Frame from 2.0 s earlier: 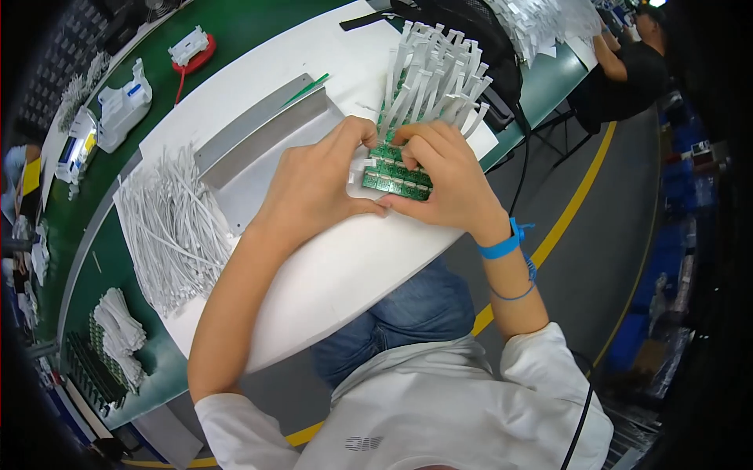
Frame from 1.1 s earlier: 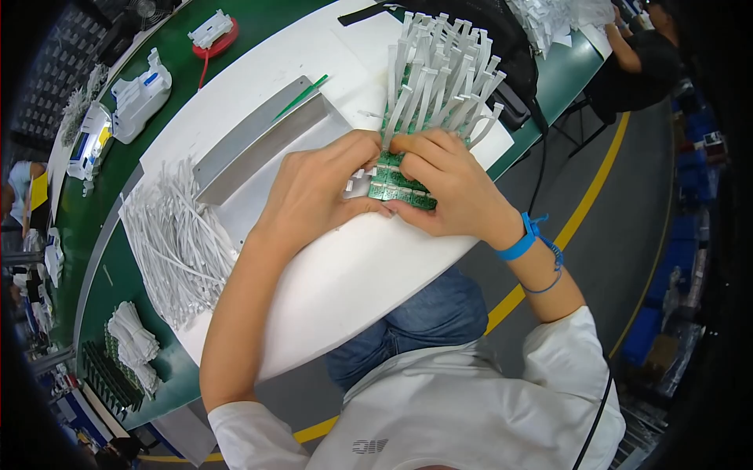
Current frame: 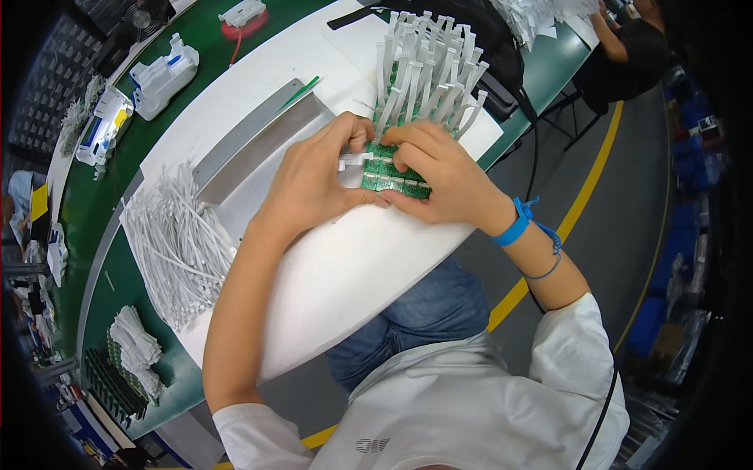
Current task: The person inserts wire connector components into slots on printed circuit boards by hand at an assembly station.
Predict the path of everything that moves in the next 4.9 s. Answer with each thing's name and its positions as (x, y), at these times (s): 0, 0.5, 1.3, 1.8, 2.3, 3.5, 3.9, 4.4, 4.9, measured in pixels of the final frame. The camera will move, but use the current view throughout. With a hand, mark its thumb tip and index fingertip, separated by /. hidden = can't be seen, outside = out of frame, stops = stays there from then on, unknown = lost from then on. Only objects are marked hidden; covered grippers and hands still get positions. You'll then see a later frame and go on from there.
green circuit board panel: (412, 136) (409, 135) (394, 159) (428, 138) (479, 130) (489, 123) (491, 126) (482, 131) (467, 128)
few white ribbon cables: (352, 161) (353, 150) (339, 171) (378, 157) (428, 160) (444, 156) (447, 161) (429, 164) (420, 163)
left hand: (386, 199)/(348, 150) (384, 191)/(352, 138) (366, 203)/(341, 157) (402, 190)/(385, 147) (453, 183)/(437, 144) (466, 168)/(452, 141) (469, 171)/(453, 147) (458, 183)/(439, 149) (445, 177)/(430, 146)
right hand: (390, 196)/(401, 166) (394, 187)/(403, 161) (405, 206)/(426, 191) (431, 160)/(457, 155) (505, 119)/(502, 139) (502, 111)/(508, 133) (500, 117)/(508, 137) (468, 156)/(473, 149) (454, 149)/(459, 145)

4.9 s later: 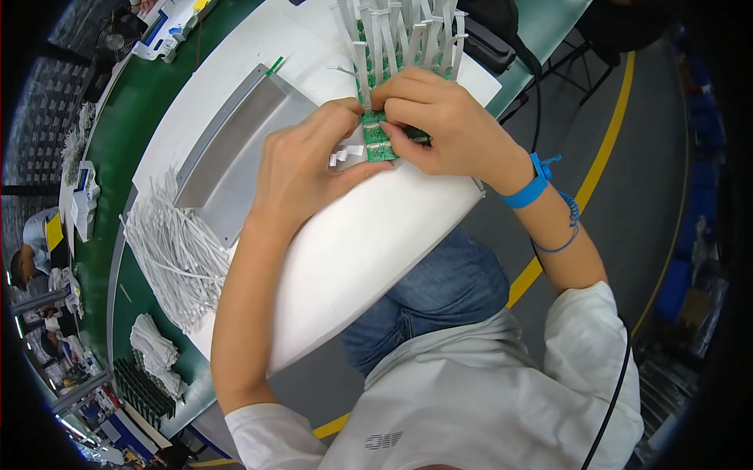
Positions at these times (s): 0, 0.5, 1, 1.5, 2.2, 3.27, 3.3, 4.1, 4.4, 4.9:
green circuit board panel: (406, 93) (405, 94) (406, 94) (408, 91) (409, 86) (399, 98) (399, 97) (386, 101) stops
few white ribbon cables: (345, 154) (345, 150) (338, 154) (334, 160) (336, 137) (318, 155) (319, 154) (249, 140) (244, 213) (174, 229)
white ribbon cable: hidden hidden hidden hidden hidden hidden hidden hidden (262, 195) (178, 228)
left hand: (385, 166)/(354, 128) (381, 159)/(350, 125) (381, 169)/(346, 127) (377, 171)/(338, 127) (377, 149)/(333, 111) (345, 174)/(329, 123) (345, 173)/(331, 123) (297, 156)/(268, 90) (252, 291)/(293, 90) (189, 205)/(228, 212)
right hand: (393, 125)/(395, 120) (380, 126)/(378, 115) (386, 135)/(378, 117) (386, 128)/(379, 111) (383, 112)/(378, 90) (395, 130)/(399, 124) (394, 130)/(398, 123) (381, 146)/(400, 102) (315, 217)/(307, 160) (216, 192)/(217, 169)

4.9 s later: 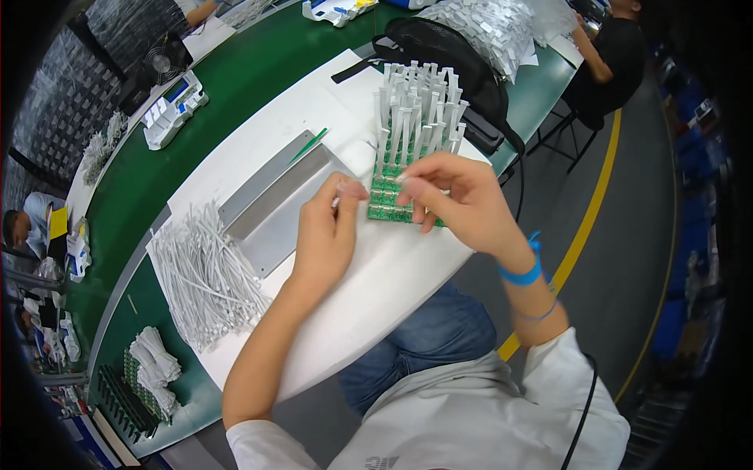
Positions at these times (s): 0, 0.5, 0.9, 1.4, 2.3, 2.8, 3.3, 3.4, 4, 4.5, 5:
few white ribbon cables: (339, 202) (338, 210) (337, 215) (337, 220) (342, 220) (308, 186) (348, 222) (355, 233) (397, 256) hidden hidden
white ribbon cable: (412, 180) (374, 169) (358, 161) (353, 156) (355, 153) (332, 136) hidden hidden hidden hidden hidden
white ribbon cable: hidden hidden hidden hidden hidden hidden hidden (361, 231) (490, 184) (394, 181) (379, 168)
left hand: (368, 188)/(367, 201) (370, 225)/(349, 190) (356, 217)/(338, 185) (356, 214)/(338, 181) (361, 210)/(343, 177) (323, 200)/(318, 169) (359, 241)/(366, 173) (367, 252)/(376, 178) (421, 273)/(433, 218) (392, 237)/(386, 196) (365, 235)/(361, 200)
right hand: (425, 174)/(414, 172) (377, 175)/(380, 171) (359, 172)/(362, 168) (356, 168)/(358, 162) (360, 163)/(364, 161) (345, 167)/(340, 149) (353, 229)/(349, 211) (360, 236)/(357, 222) (470, 193)/(485, 193) (394, 177)/(399, 170) (382, 170)/(383, 165)

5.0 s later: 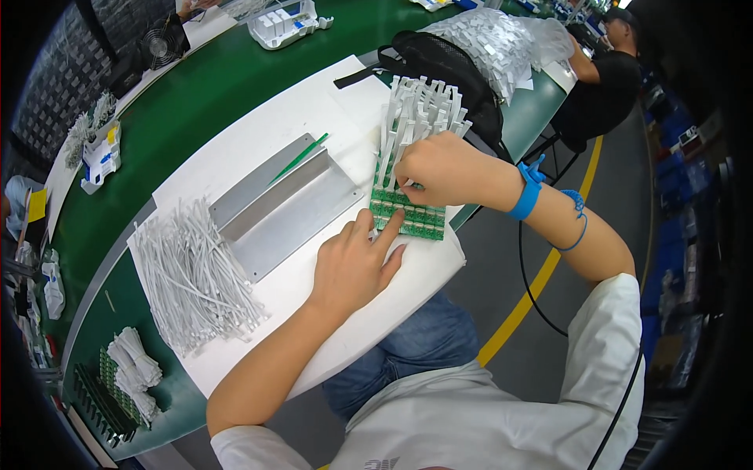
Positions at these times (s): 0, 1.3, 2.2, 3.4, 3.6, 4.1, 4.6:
green circuit board panel: (412, 187) (404, 182) (404, 182) (449, 186) (441, 186) (420, 185) (400, 183)
white ribbon cable: (414, 184) (403, 174) (402, 174) hidden hidden hidden hidden
white ribbon cable: hidden hidden hidden (483, 197) (466, 188) (426, 179) (404, 175)
left hand: (400, 249)/(400, 215) (391, 241)/(394, 209) (394, 237)/(397, 206) (435, 253)/(447, 206) (425, 245)/(440, 215) (390, 237)/(409, 214) (372, 233)/(390, 209)
right hand: (417, 187)/(417, 182) (404, 181)/(402, 178) (407, 179)/(404, 177) (477, 192)/(477, 191) (456, 187)/(459, 182) (428, 187)/(425, 182) (409, 185)/(407, 179)

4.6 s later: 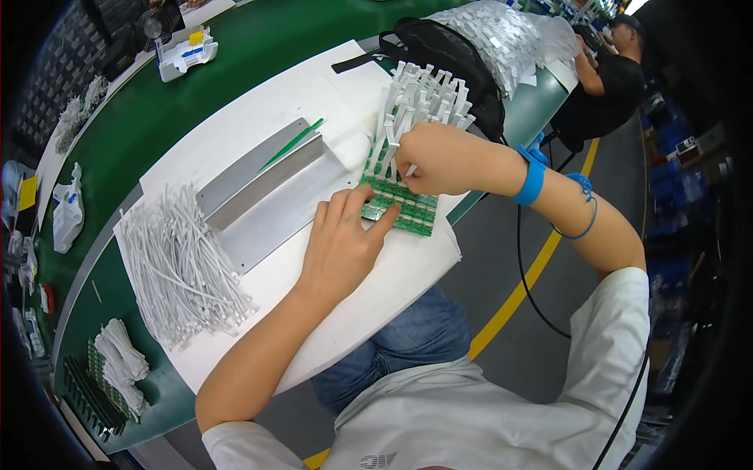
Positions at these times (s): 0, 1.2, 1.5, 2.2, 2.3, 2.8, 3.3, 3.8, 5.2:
green circuit board panel: (406, 179) (405, 179) (407, 178) (412, 178) (411, 178) (415, 173) (425, 169) stops
white ribbon cable: (411, 170) (414, 166) (418, 165) (448, 166) (450, 165) (463, 152) hidden hidden hidden
left hand: (373, 233)/(395, 208) (375, 225)/(396, 201) (379, 222)/(401, 199) (403, 222)/(412, 176) (406, 221)/(417, 176) (423, 205)/(433, 161) (488, 168)/(496, 129) (706, 138)/(685, 95) unknown
right hand: (416, 181)/(414, 175) (413, 174)/(410, 171) (418, 173)/(415, 172) (442, 191)/(436, 177) (445, 188)/(437, 175) (460, 175)/(453, 160) (589, 100)/(590, 91) (548, 61)/(547, 52) (506, 87)/(499, 80)

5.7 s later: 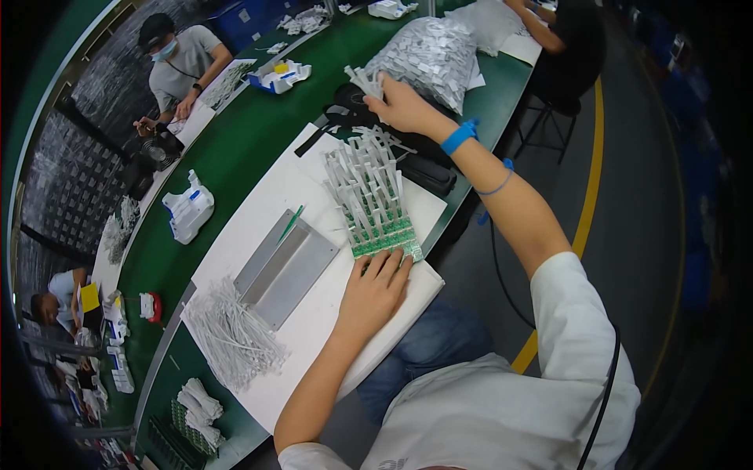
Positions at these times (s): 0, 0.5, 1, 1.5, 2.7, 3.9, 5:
green circuit board panel: (379, 223) (362, 237) (362, 237) (362, 237) (362, 237) (344, 243) (342, 243)
bunch of white ribbon cables: (367, 83) (296, 309) (255, 328) (275, 304) (310, 271) (328, 301) (324, 303)
white ribbon cable: hidden hidden hidden hidden (328, 262) (321, 256) (312, 253)
left hand: (402, 286)/(406, 260) (291, 330)/(312, 297) (254, 322)/(277, 325) (283, 297)/(288, 283) (315, 267)/(334, 272) (317, 305)/(318, 280) (314, 302)/(316, 285)
right hand: (364, 102)/(375, 93) (307, 322)/(301, 306) (287, 356)/(268, 324) (305, 299)/(298, 273) (335, 255)/(334, 250) (320, 259)/(322, 255) (312, 261)/(314, 256)

